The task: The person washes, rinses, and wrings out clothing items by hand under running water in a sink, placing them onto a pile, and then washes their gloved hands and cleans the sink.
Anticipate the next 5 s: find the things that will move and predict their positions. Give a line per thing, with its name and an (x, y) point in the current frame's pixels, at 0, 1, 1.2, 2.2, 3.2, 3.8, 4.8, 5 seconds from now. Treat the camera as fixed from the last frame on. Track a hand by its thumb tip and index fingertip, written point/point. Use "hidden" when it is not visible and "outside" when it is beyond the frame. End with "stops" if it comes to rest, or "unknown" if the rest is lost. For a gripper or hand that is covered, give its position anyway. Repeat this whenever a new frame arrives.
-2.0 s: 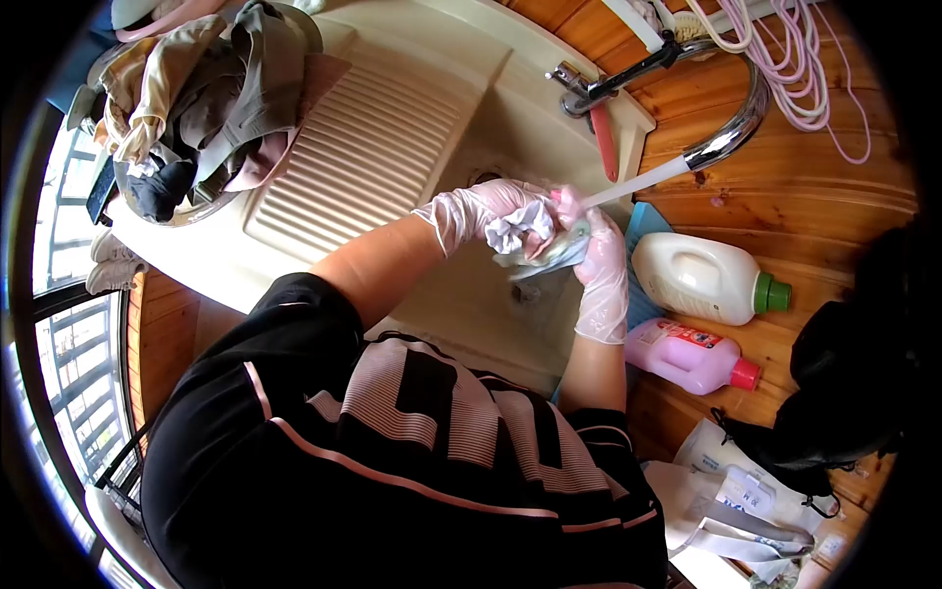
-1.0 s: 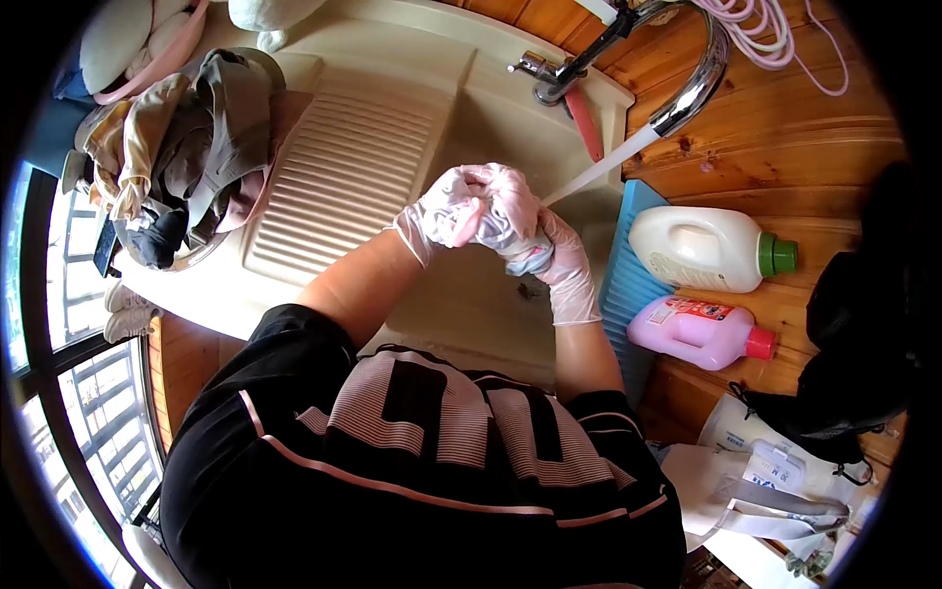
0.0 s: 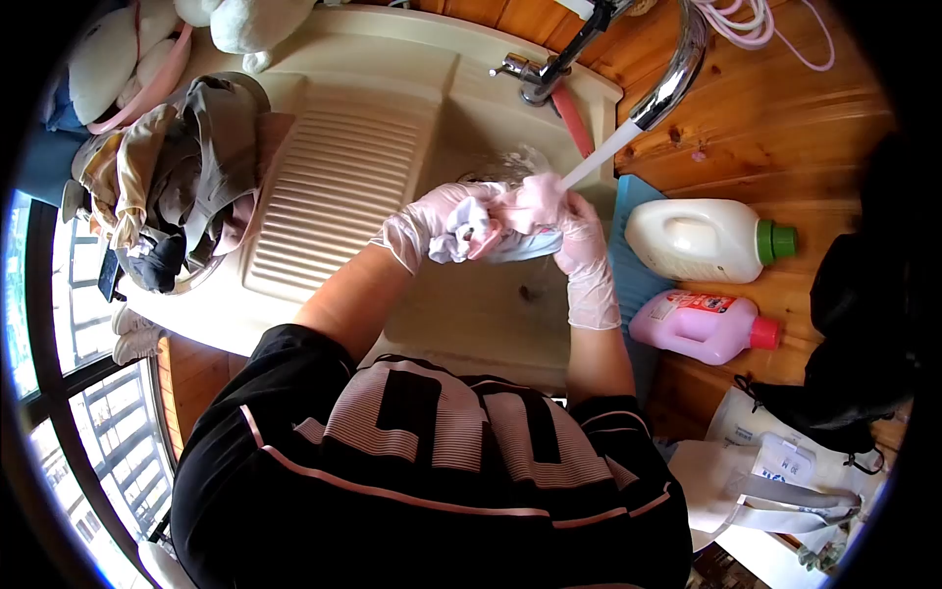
bunch of pink, white and pastel socks: (500, 221) (498, 227) (517, 208) (498, 207) (485, 231) (482, 221) (535, 208) (515, 210)
left hand: (501, 194)/(509, 210) (514, 206)/(519, 210) (491, 177)/(499, 183) (482, 183)/(501, 185) (500, 156)/(529, 197) (481, 168)/(480, 183) (480, 204)/(485, 225) (493, 202)/(502, 242)
right hand: (547, 203)/(537, 189) (536, 199)/(531, 191) (590, 189)/(580, 183) (570, 184)/(562, 179) (528, 206)/(523, 196) (520, 212)/(502, 195) (540, 182)/(543, 179) (526, 191)/(532, 186)

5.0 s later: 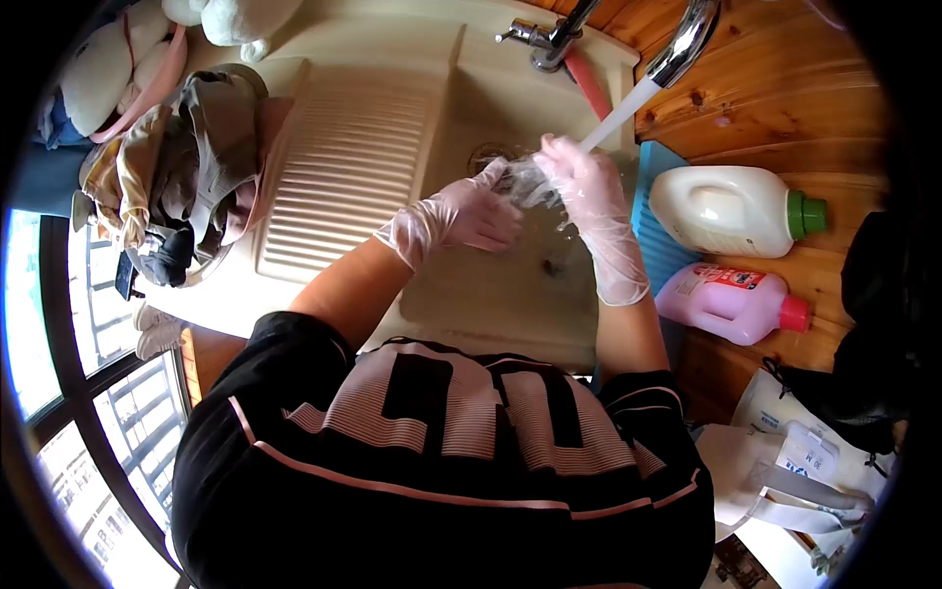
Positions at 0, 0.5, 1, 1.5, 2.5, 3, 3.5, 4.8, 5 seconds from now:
bunch of pink, white and pastel socks: (530, 180) (523, 161) (499, 175) (495, 168) (491, 162) (499, 174) (494, 161) (476, 206) (479, 199)
left hand: (507, 172)/(520, 214) (538, 147)/(528, 152) (517, 163)/(505, 175) (512, 175)/(493, 172) (525, 156)/(547, 158) (497, 147)/(514, 162) (527, 161)/(526, 166) (512, 112)/(522, 137) (521, 149)/(548, 177)
right hand: (541, 159)/(547, 153) (547, 250)/(554, 241) (554, 160)/(535, 161) (596, 151)/(594, 152) (509, 157)/(516, 139) (511, 182)/(511, 162) (517, 140)/(520, 159) (522, 172)/(520, 162) (547, 150)/(543, 139)

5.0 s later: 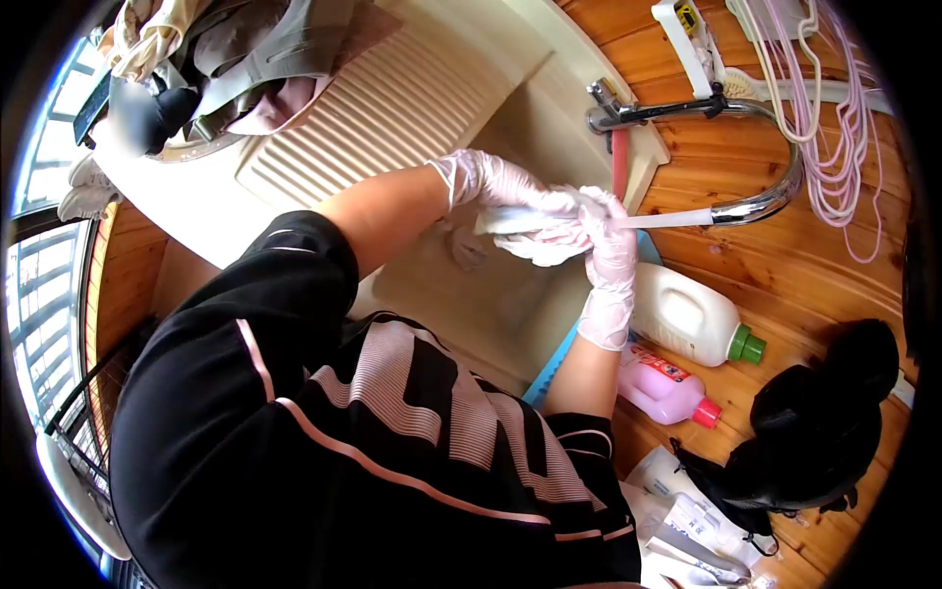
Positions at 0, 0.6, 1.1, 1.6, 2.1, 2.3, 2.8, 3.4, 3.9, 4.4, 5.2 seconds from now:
bunch of pink, white and pastel socks: (539, 230) (547, 199) (545, 210) (622, 257) (507, 251) hidden hidden hidden (186, 105) stops
small bunch of white socks: hidden hidden hidden hidden hidden hidden hidden hidden (435, 225) (517, 196) (499, 243)
left hand: (569, 197)/(571, 229) (550, 174)/(558, 187) (550, 213)/(560, 210) (599, 263)/(610, 267) (513, 284)/(505, 284) (504, 275)/(497, 266) (489, 269)/(484, 242) (146, 115)/(159, 84) (179, 119)/(166, 83) (528, 182)/(516, 196) (508, 250)/(503, 253)
right hand: (585, 208)/(584, 196) (533, 210)/(549, 197) (597, 209)/(594, 186) (629, 243)/(618, 189) (506, 206)/(503, 228) (502, 205)/(495, 224) (533, 192)/(522, 214) (535, 213)/(528, 207) (432, 233)/(434, 215) (541, 190)/(522, 185) (486, 219)/(491, 195)

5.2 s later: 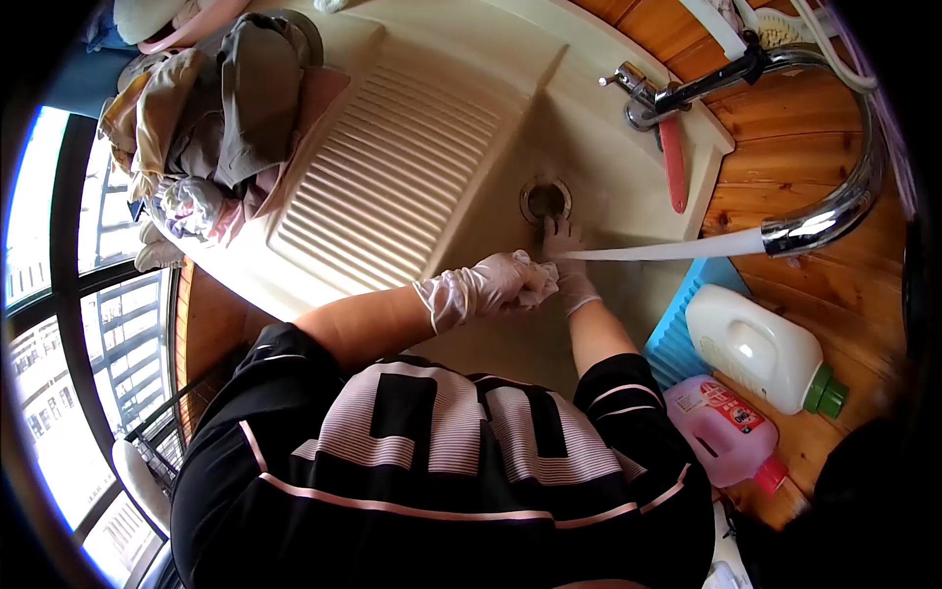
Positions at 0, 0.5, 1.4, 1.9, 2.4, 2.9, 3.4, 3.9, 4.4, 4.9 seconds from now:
small bunch of white socks: (536, 280) (524, 304) (522, 301) (522, 278) (543, 268) (557, 275) (522, 257) (582, 254) (579, 255) (557, 223)
left hand: (547, 286)/(540, 291) (541, 293)/(538, 305) (537, 279)/(535, 294) (513, 285)/(519, 303) (522, 261)/(527, 276) (560, 270)/(572, 265) (517, 239)/(531, 239) (576, 247)/(588, 251) (579, 244)/(582, 246) (538, 199)/(546, 207)
right hand: (545, 242)/(547, 216) (543, 233)/(549, 212) (598, 222)/(588, 214) (583, 230)/(564, 221) (595, 230)/(573, 226) (616, 237)/(609, 220) (621, 215)/(605, 217) (597, 257)/(598, 237) (589, 261)/(587, 249) (662, 277)/(661, 256)

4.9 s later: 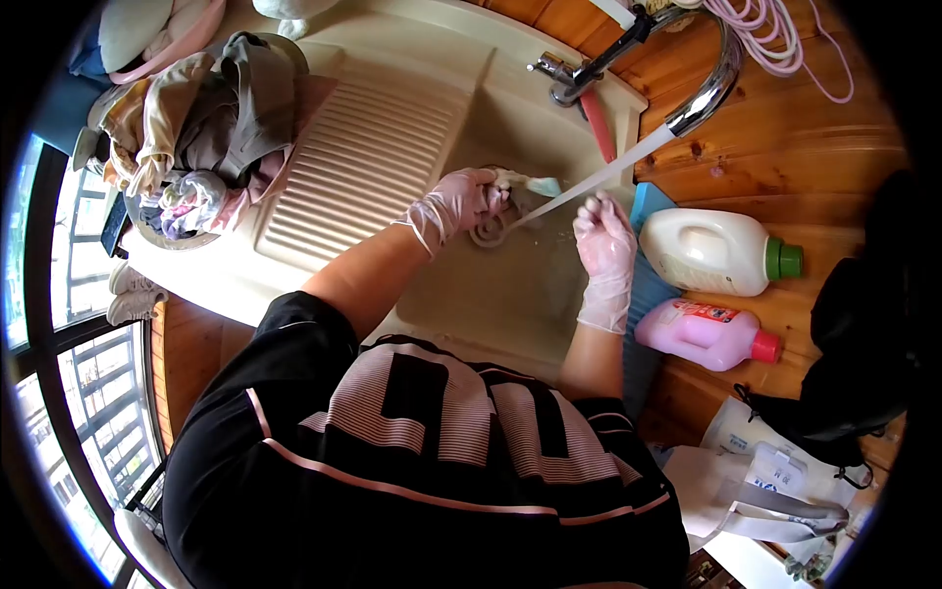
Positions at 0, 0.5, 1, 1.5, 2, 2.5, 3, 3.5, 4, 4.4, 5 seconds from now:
small bunch of white socks: (512, 188) (504, 207) (533, 204) (534, 200) (545, 214) (544, 218) (549, 210) (526, 203) (525, 190) (524, 184) (546, 209)
left hand: (493, 172)/(500, 177) (505, 166)/(521, 179) (534, 189)/(527, 169) (550, 196)/(548, 191) (508, 214)/(517, 187) (542, 218)/(546, 211) (566, 206)/(567, 194) (522, 187)/(526, 189) (532, 190)/(548, 193) (525, 187)/(535, 198) (564, 204)/(565, 199)
right hand: (609, 205)/(604, 188) (538, 207)/(528, 196) (549, 206)/(550, 197) (541, 204)/(544, 188) (551, 211)/(548, 195) (565, 219)/(562, 201) (556, 223)/(572, 195) (553, 193)/(548, 191) (535, 180)/(536, 199) (524, 183)/(530, 188) (553, 219)/(563, 196)

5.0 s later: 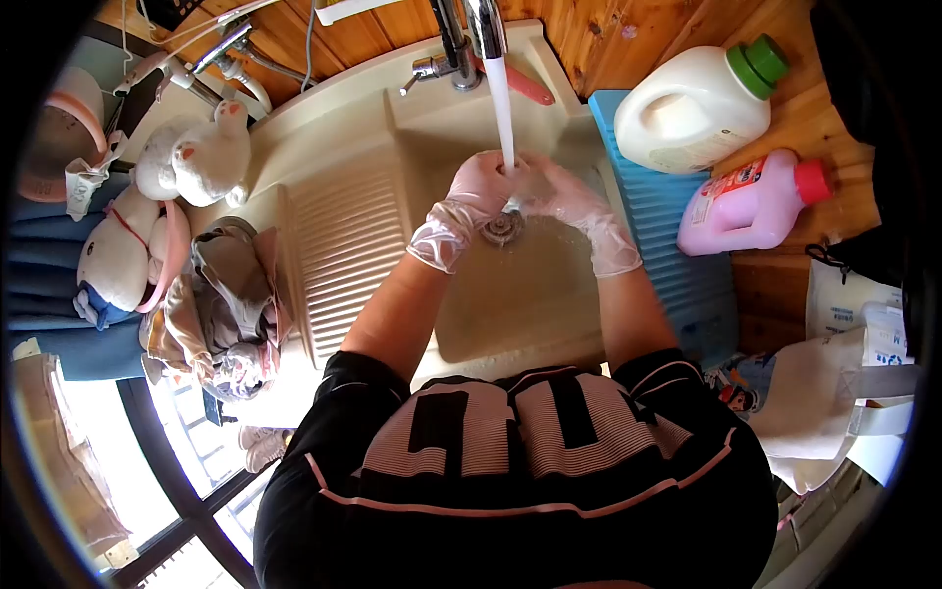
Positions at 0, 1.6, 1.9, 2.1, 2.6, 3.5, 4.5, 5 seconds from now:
small bunch of white socks: (515, 191) (492, 242) (429, 265) (351, 295) (223, 350) (235, 375) stops
curved chrome faucet spout: (487, 24) (487, 24) (487, 24) (487, 24) (487, 24) (487, 24) (495, 2) (506, 17)
left hand: (518, 179)/(518, 173) (526, 251)/(530, 254) (532, 241)/(538, 233) (500, 272)/(494, 275) (235, 367)/(217, 343) (318, 300)/(310, 287) (512, 118)/(537, 117) (465, 152)/(495, 142)
right hand: (522, 197)/(521, 169) (449, 213)/(436, 213) (451, 203)/(465, 224) (467, 190)/(487, 220) (492, 169)/(479, 172) (494, 49)/(486, 34) (457, 32)/(461, 37) (537, 151)/(509, 149)

